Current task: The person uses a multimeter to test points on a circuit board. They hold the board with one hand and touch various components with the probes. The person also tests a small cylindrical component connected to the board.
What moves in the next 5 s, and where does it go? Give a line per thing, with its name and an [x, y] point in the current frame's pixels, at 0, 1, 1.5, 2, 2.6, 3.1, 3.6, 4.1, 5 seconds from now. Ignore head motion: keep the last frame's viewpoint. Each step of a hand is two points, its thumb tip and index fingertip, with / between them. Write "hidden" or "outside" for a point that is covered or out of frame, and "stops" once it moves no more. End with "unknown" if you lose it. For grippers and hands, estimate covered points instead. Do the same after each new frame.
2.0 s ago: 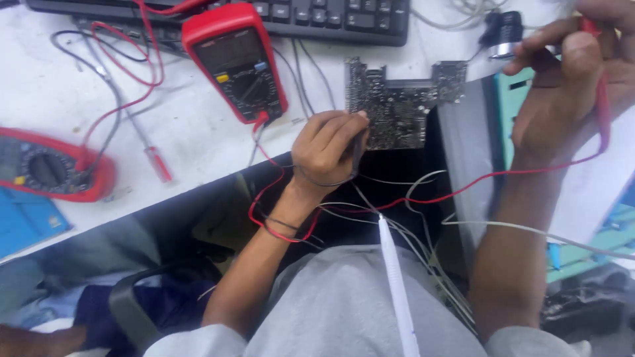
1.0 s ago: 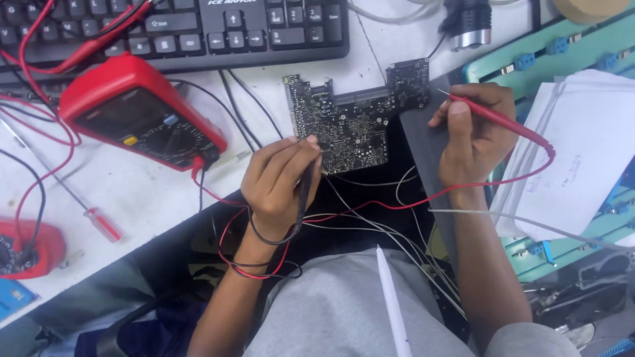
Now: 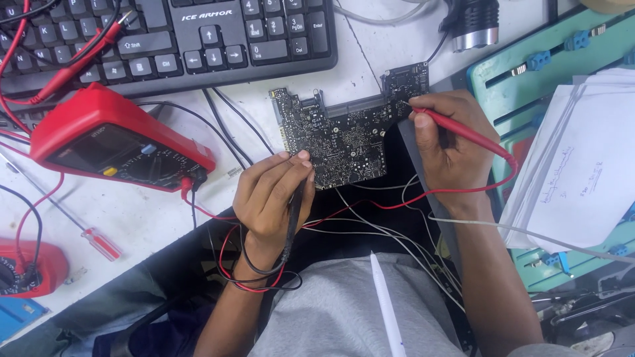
red multimeter probe: [462, 131] [462, 127] [462, 124] [462, 126] [459, 127] [459, 125] [454, 122] stops
left hand: [312, 167]/[315, 163] [302, 168]/[299, 170] [305, 166]/[303, 166] [301, 170]/[299, 171] [300, 169]/[299, 171] [307, 163]/[305, 164] [302, 167]/[302, 167] [295, 178]/[298, 168] [298, 177]/[300, 169]
right hand: [424, 109]/[415, 100] [417, 108]/[415, 101] [420, 107]/[415, 100] [419, 107]/[415, 101] [418, 108]/[416, 101] [418, 110]/[412, 106] [410, 108]/[405, 106] [414, 110]/[412, 105] [420, 106]/[416, 103]

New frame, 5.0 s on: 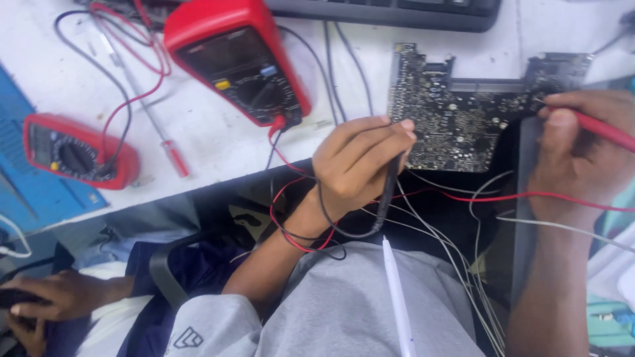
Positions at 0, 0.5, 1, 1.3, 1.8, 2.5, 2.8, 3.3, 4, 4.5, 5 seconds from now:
red multimeter probe: [601, 129] [597, 127] [624, 134] [623, 132] [596, 126] [630, 133] [625, 133] [626, 133] [609, 126] [621, 130] [631, 132]
right hand: [566, 104]/[552, 100] [565, 105]/[553, 99] [574, 106]/[559, 99] [574, 103]/[556, 97] [566, 105]/[553, 98] [575, 105]/[558, 100] [573, 105]/[557, 98] [572, 104]/[555, 98] [570, 104]/[558, 98] [571, 106]/[559, 98] [579, 104]/[560, 98]

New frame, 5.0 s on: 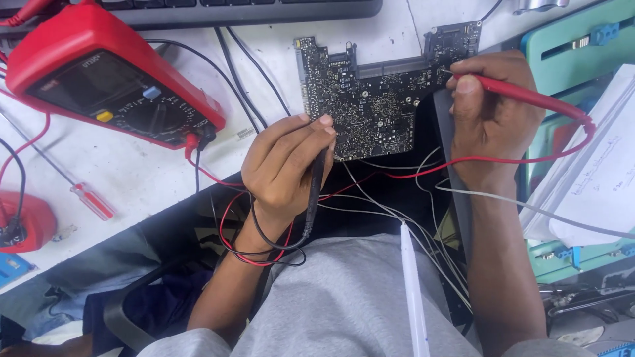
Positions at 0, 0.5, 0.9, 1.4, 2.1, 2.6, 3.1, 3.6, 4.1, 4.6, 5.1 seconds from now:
red multimeter probe: [519, 93] [515, 92] [516, 96] [501, 89] [515, 94] [507, 93] [491, 86] [515, 96] [530, 97] stops
left hand: [331, 132]/[332, 130] [332, 132]/[331, 130] [332, 132]/[331, 132] [322, 143]/[325, 134] [332, 132]/[332, 130] [330, 139]/[331, 134] [330, 136]/[328, 134] [332, 134]/[333, 130] stops

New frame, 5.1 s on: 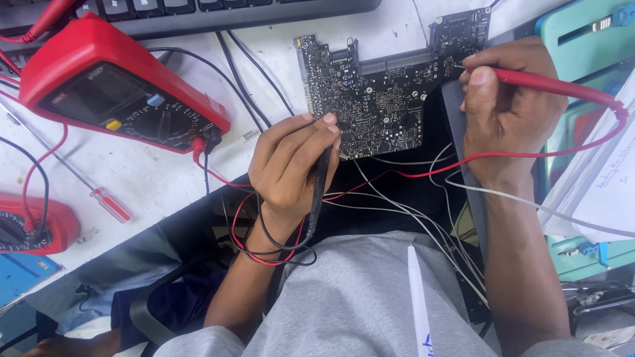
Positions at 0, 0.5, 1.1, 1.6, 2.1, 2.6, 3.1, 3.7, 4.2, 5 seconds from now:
red multimeter probe: [540, 82] [540, 82] [521, 81] [525, 78] [537, 82] [539, 82] [511, 71] [533, 78] [550, 83] [538, 85]
left hand: [335, 132]/[334, 128] [335, 132]/[334, 128] [331, 135]/[331, 134] [331, 134]/[331, 133] [334, 134]/[333, 130] [334, 133]/[333, 129] [327, 143]/[329, 135] [335, 133]/[334, 130] stops

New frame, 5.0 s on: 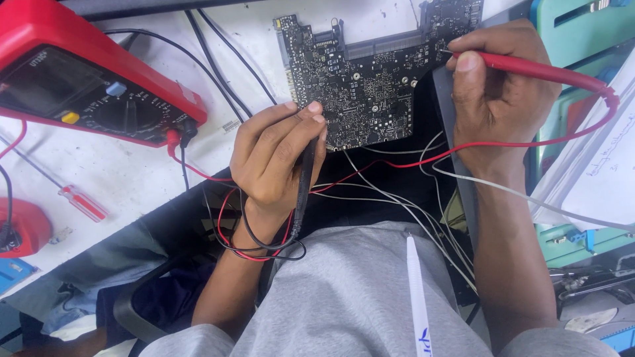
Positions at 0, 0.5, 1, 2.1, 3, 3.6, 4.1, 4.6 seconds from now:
red multimeter probe: [534, 69] [501, 61] [525, 63] [512, 60] [536, 64] [536, 64] [512, 60] [524, 62]
left hand: [321, 122]/[320, 119] [317, 122]/[314, 122] [319, 122]/[317, 119] [308, 134]/[312, 124] [320, 123]/[318, 120] [318, 122]/[318, 120] [311, 131]/[314, 123] [319, 127]/[318, 120]
right hand: [469, 49]/[458, 46] [471, 48]/[460, 44] [475, 49]/[463, 46] [470, 47]/[463, 45] [475, 50]/[467, 44] [474, 48]/[463, 47] [480, 44]/[468, 45] [478, 48]/[470, 43]

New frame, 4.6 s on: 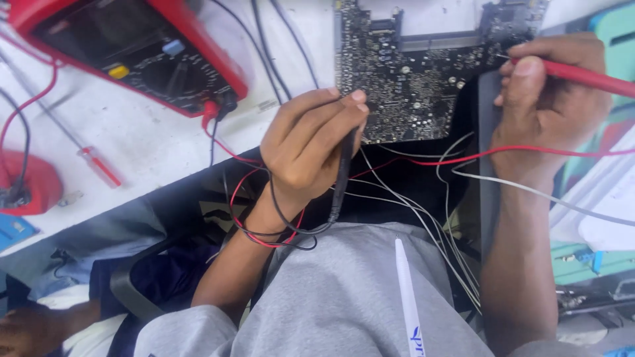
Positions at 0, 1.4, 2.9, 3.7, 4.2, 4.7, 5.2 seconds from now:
red multimeter probe: [579, 75] [583, 83] [585, 81] [588, 80] [598, 85] [599, 84] [592, 87]
right hand: [536, 55]/[523, 51] [533, 56]/[514, 53] [532, 57]/[515, 54] [536, 60]/[518, 54] [552, 59]/[533, 54] [550, 58]/[530, 54] [544, 60]/[527, 52]

